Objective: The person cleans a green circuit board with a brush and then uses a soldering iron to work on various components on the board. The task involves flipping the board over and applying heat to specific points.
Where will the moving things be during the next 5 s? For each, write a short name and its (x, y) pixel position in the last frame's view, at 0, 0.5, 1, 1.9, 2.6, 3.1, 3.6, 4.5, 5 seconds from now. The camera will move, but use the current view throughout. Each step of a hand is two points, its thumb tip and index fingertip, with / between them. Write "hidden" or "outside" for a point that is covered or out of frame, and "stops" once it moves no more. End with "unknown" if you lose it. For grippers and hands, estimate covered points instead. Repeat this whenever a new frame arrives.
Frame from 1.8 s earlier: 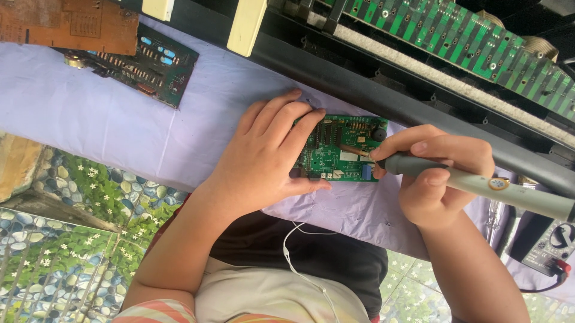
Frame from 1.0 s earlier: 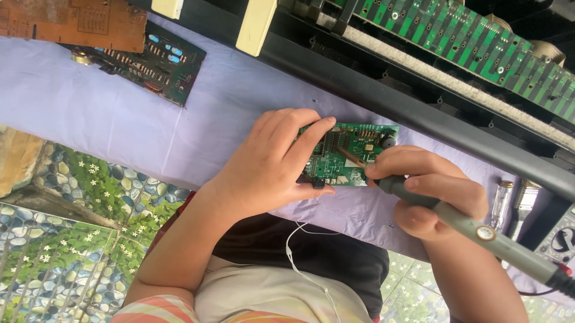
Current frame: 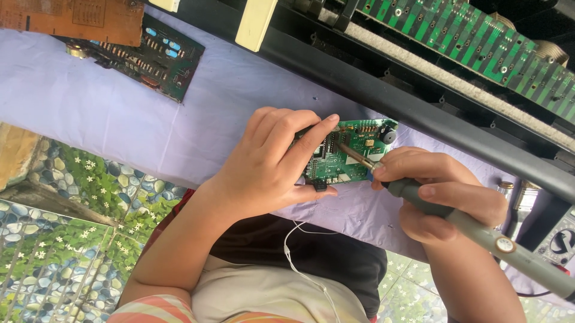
gray soldering iron: (463, 223) (441, 213) (432, 199) (426, 200) (430, 208) (405, 227) (384, 251) (366, 258) (360, 262)
left hand: (341, 193)/(333, 122) (338, 187)/(328, 117) (334, 189)/(328, 117) (335, 188)/(328, 115) (337, 187)/(327, 115) (334, 180)/(317, 105) (343, 177)/(322, 108) (340, 183)/(322, 110) (338, 186)/(321, 110)
right hand: (450, 228)/(434, 193) (420, 224)/(401, 188) (415, 206)/(395, 178) (405, 205)/(386, 183) (406, 215)/(386, 191) (374, 236)/(363, 208) (357, 268)/(357, 230) (337, 273)/(345, 243) (327, 263)/(332, 229)

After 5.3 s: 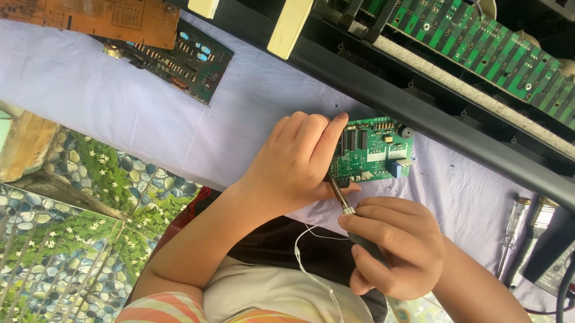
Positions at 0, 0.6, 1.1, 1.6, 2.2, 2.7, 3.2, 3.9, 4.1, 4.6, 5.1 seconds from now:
small green circuit board: (358, 152) (359, 149) (360, 150) (360, 151) (359, 151) (359, 153) (358, 153) (360, 156) (363, 159) (367, 163) (367, 164)
gray soldering iron: (383, 268) (457, 226) (492, 213) (467, 175) (468, 176) (474, 179) (471, 182) (474, 181) (477, 185) (472, 198) (484, 199)
left hand: (360, 192)/(342, 117) (355, 200)/(341, 117) (362, 186)/(344, 115) (348, 148)/(348, 116) (343, 145)/(346, 115) (339, 143)/(348, 117) (340, 144)/(346, 116) (340, 145)/(355, 121) (343, 144)/(358, 124) (343, 143)/(364, 131) (340, 140)/(366, 132)
right hand: (355, 285)/(363, 253) (437, 226)/(422, 196) (492, 206)/(466, 183) (455, 166)/(426, 153) (456, 166)/(428, 157) (467, 168)/(436, 157) (460, 173)/(430, 164) (465, 171)/(434, 161) (465, 176)/(436, 166) (453, 195)/(428, 177) (471, 195)/(440, 178)

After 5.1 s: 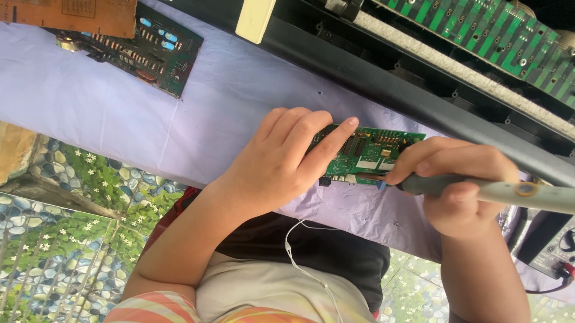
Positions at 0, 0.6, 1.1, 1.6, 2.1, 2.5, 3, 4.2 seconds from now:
small green circuit board: (355, 155) (352, 149) (349, 145) stops
gray soldering iron: (479, 190) (474, 187) (502, 170) (484, 201) (522, 218) (520, 183) (533, 188) (538, 208)
left hand: (325, 131)/(352, 121) (326, 133)/(345, 114) (321, 132)/(333, 108) (335, 146)/(341, 119) (329, 141)/(343, 116) (326, 139)/(334, 117) stops
right hand: (465, 186)/(432, 168) (459, 181)/(428, 164) (517, 173)/(457, 151) (477, 218)/(442, 173) (538, 226)/(492, 185) (542, 178)/(491, 153) (558, 190)/(509, 156) (557, 227)/(521, 177)

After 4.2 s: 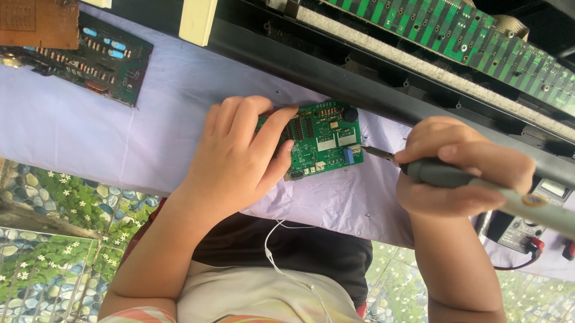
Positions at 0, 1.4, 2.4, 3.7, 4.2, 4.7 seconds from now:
small green circuit board: (309, 142) (311, 148) (316, 152) stops
gray soldering iron: (478, 185) (476, 165) (472, 193) (498, 182) (477, 177) (471, 176)
left hand: (286, 136)/(291, 113) (280, 141)/(305, 126) (281, 146)/(312, 136) (282, 143)/(314, 134) stops
right hand: (494, 201)/(462, 157) (497, 170)/(446, 133) (497, 214)/(448, 165) (526, 214)/(478, 150) (499, 202)/(455, 146) (489, 196)/(444, 141)

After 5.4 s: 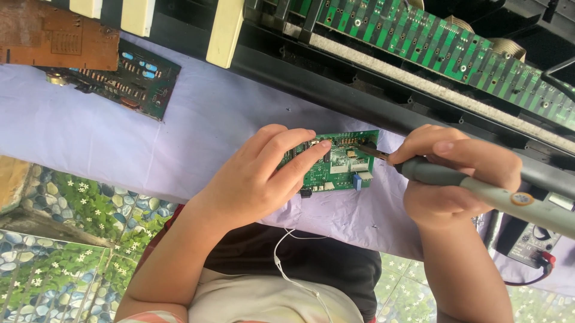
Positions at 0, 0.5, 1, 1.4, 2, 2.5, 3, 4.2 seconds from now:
gray soldering iron: (472, 184) (484, 178) (482, 171) (492, 164) (506, 161) (471, 183) (471, 185) (472, 190)
right hand: (471, 200)/(452, 151) (495, 197)/(466, 144) (483, 186)/(456, 136) (500, 179)/(459, 129) (521, 169)/(473, 118) (470, 195)/(445, 152) (463, 188)/(436, 152) (469, 197)/(446, 159)

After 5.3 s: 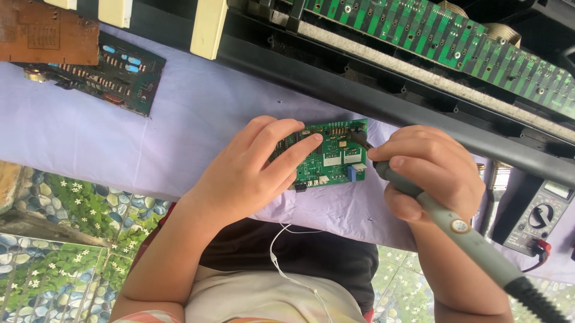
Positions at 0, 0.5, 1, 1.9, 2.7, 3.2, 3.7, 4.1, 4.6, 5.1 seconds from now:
small green circuit board: (317, 155) (318, 157) (317, 155) (354, 150) (347, 127) (347, 126) (346, 125) (347, 125) (349, 127) (351, 126)
gray soldering iron: (431, 205) (431, 201) (444, 163) (568, 123) (540, 170) (551, 145) (561, 147) outside outside outside
left hand: (288, 150)/(315, 138) (292, 146)/(309, 138) (300, 143)/(304, 131) (326, 136)/(338, 119) (329, 130)/(332, 83) stops
right hand: (407, 209)/(402, 165) (408, 200)/(401, 162) (433, 178)/(404, 137) outside/(543, 89) (562, 193)/(527, 124) (574, 164)/(524, 100) outside/(534, 105) outside/(547, 99) outside/(543, 96) outside

